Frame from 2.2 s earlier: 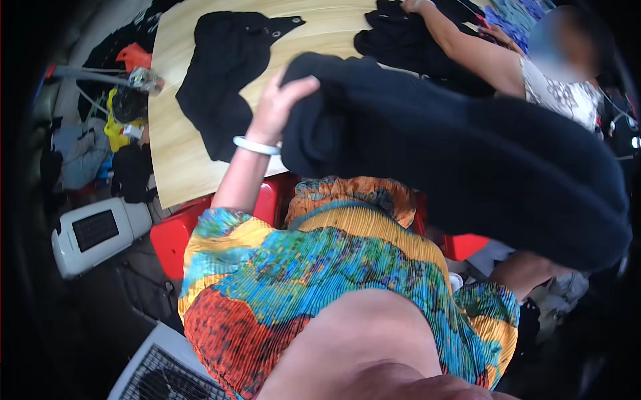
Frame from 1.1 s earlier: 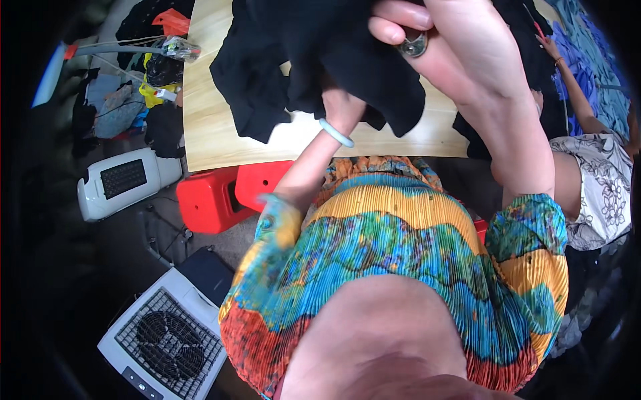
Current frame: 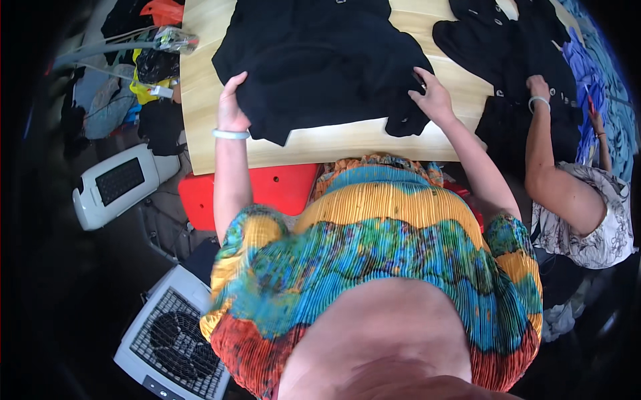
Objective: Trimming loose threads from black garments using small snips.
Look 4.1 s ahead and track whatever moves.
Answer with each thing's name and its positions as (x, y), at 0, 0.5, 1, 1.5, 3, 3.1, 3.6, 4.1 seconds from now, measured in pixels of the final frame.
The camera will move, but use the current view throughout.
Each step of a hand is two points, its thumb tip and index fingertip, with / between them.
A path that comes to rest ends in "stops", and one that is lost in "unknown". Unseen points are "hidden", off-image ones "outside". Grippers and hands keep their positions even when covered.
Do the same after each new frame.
black knit garment with buttons: (325, 75) (318, 78) (330, 74) (347, 74) (336, 78) (335, 79) (333, 90) (336, 69)
small metal thread snips: hidden hidden hidden (341, 132) (399, 95) (388, 100) (418, 90) (438, 101)
left hand: (246, 75)/(258, 66) (212, 79)/(227, 71) (215, 79)/(226, 76) (321, 93)/(328, 97) (343, 118)/(336, 93) (335, 113)/(333, 98) (248, 2)/(246, 0) (328, 75)/(309, 63)
right hand: (412, 88)/(416, 66) (450, 51)/(452, 50) (452, 52)/(453, 50) (337, 149)/(333, 142) (405, 101)/(400, 85) (400, 104)/(395, 92) (404, 105)/(396, 91) (428, 104)/(429, 103)

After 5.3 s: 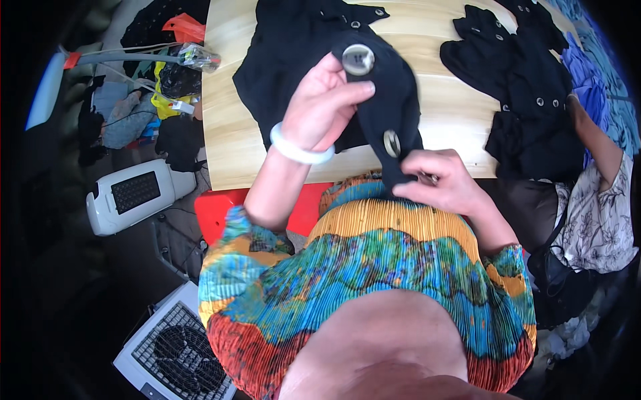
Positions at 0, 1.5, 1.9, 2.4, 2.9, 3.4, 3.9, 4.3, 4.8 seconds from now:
black knit garment with buttons: (346, 75) (353, 84) (343, 84) (346, 81) (346, 81) (346, 84) (351, 85) stops
small metal thread snips: (426, 178) (426, 99) (415, 91) (396, 114) (422, 88) (400, 109) (399, 118) (446, 128) (408, 122)
left hand: (370, 88)/(370, 58) (389, 115)/(389, 94) (376, 103)/(381, 99) (368, 104)/(375, 102) (353, 92)/(370, 81) (363, 106)/(373, 97) (366, 118)/(377, 112) (354, 118)/(366, 96) (371, 131)/(377, 110)
right hand: (401, 187)/(404, 173) (404, 109)/(405, 112) (405, 100)/(409, 90) (401, 120)/(405, 106) (417, 98)/(417, 89) (390, 116)/(391, 98) (401, 119)/(400, 109) (420, 124)/(421, 105) (417, 114)/(415, 106)

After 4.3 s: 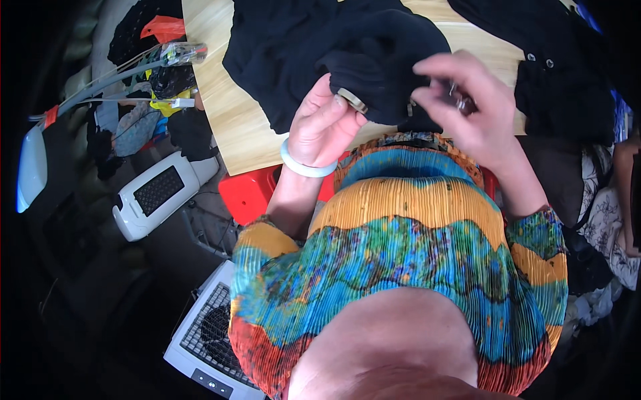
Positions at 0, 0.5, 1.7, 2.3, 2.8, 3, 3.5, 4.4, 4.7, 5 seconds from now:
black knit garment with buttons: (340, 55) (335, 55) (356, 50) (353, 52) (352, 56) (348, 59) (332, 59) (331, 48) (328, 42) (329, 41)
small metal thread snips: (459, 97) (408, 92) (422, 116) (414, 112) (443, 77) (459, 93) (424, 72) (394, 23) (435, 78) (403, 85)
left hand: (341, 95)/(351, 66) (365, 107)/(367, 82) (358, 111)/(353, 82) (367, 117)/(361, 88) (346, 120)/(351, 76) (334, 120)/(343, 67) (286, 109)/(317, 62) (358, 90)/(369, 74) (320, 67)/(346, 60) (345, 66)/(361, 73)
right hand: (424, 93)/(421, 70) (420, 79)/(414, 71) (424, 133)/(425, 113) (416, 128)/(415, 110) (435, 92)/(439, 78) (427, 106)/(433, 60) (399, 85)/(382, 56) (364, 39)/(369, 39) (392, 77)/(388, 41) (399, 79)/(389, 63)

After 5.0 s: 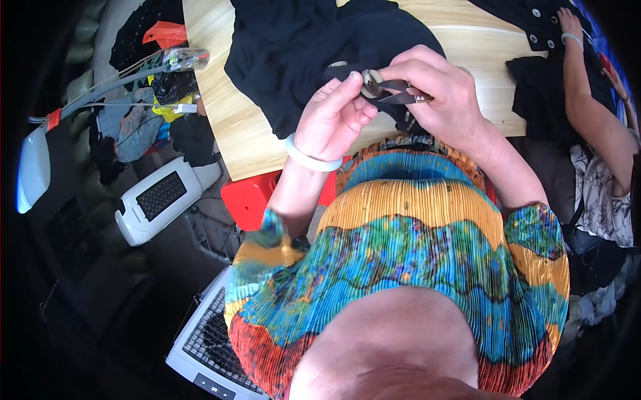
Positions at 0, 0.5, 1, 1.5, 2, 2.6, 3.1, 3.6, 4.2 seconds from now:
black knit garment with buttons: (330, 50) (346, 64) (354, 58) (353, 60) (354, 60) (347, 59) (337, 58) (324, 55) (335, 57)
small metal thread snips: (401, 92) (464, 52) (415, 117) (409, 116) (422, 97) (438, 75) (383, 76) (400, 52) (413, 83)
left hand: (346, 74)/(361, 80) (344, 118)/(354, 99) (358, 122)/(366, 97) (360, 119)/(368, 101) (359, 120)/(369, 102) (330, 102)/(341, 73) (295, 57)/(313, 43) (338, 76)/(367, 66) (335, 73)/(352, 63)
right hand: (397, 86)/(388, 71) (440, 70)/(439, 36) (415, 136)/(419, 113) (409, 131)/(411, 108) (415, 109)/(419, 97) (421, 84)/(413, 58) (370, 95)/(365, 84) (383, 74)/(383, 70) (410, 96)/(412, 71)

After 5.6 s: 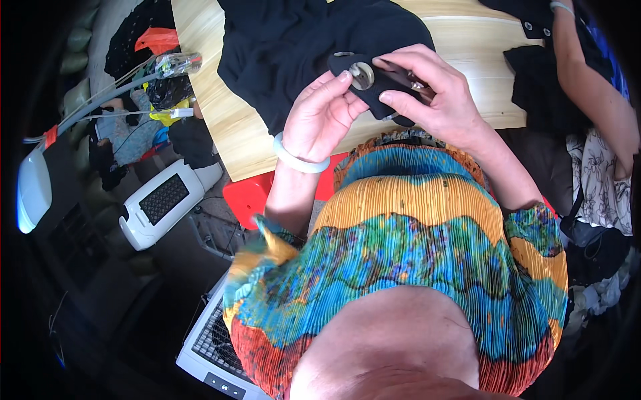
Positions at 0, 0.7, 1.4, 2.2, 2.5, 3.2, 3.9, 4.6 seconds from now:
small metal thread snips: (409, 80) (446, 53) (407, 109) (395, 109) (427, 55) (400, 79) (389, 51) (415, 81)
left hand: (340, 74)/(358, 64) (343, 108)/(355, 77) (337, 122)/(336, 78) (345, 123)/(342, 85) (325, 127)/(341, 81) (284, 67)/(319, 38) (350, 85)/(357, 67) (358, 76)/(372, 59)
right hand: (390, 92)/(386, 61) (437, 54)/(424, 31) (403, 125)/(403, 106) (396, 122)/(397, 100) (417, 73)/(421, 56) (382, 100)/(373, 41) (372, 59)/(377, 50) (393, 81)/(390, 60)

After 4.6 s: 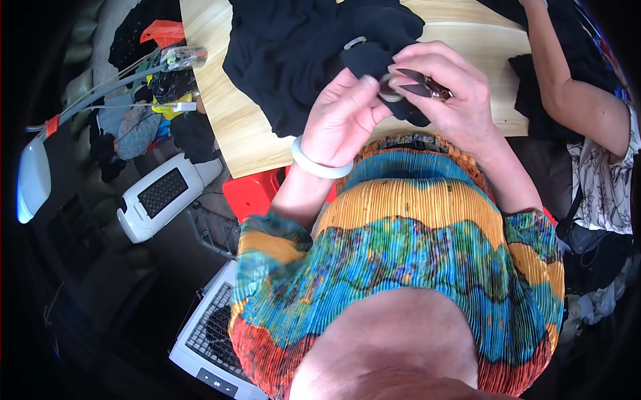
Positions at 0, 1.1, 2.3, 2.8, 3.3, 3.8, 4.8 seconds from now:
black knit garment with buttons: (325, 55) (335, 55) (353, 53) (349, 55) (346, 57) (345, 59) (340, 56)
small metal thread snips: (423, 86) (424, 94) (438, 112) (421, 112) (413, 111) (447, 64) (414, 110)
left hand: (367, 78)/(381, 62) (383, 106)/(389, 100) (356, 127)/(357, 81) (362, 121)/(357, 79) (366, 118)/(363, 88) (351, 120)/(360, 92) (352, 111)/(368, 82)
right hand: (400, 85)/(399, 64) (418, 89)/(413, 79) (429, 133)/(432, 94) (413, 128)/(420, 105) (407, 127)/(412, 102) (433, 87)/(440, 67) (425, 97)/(405, 81)

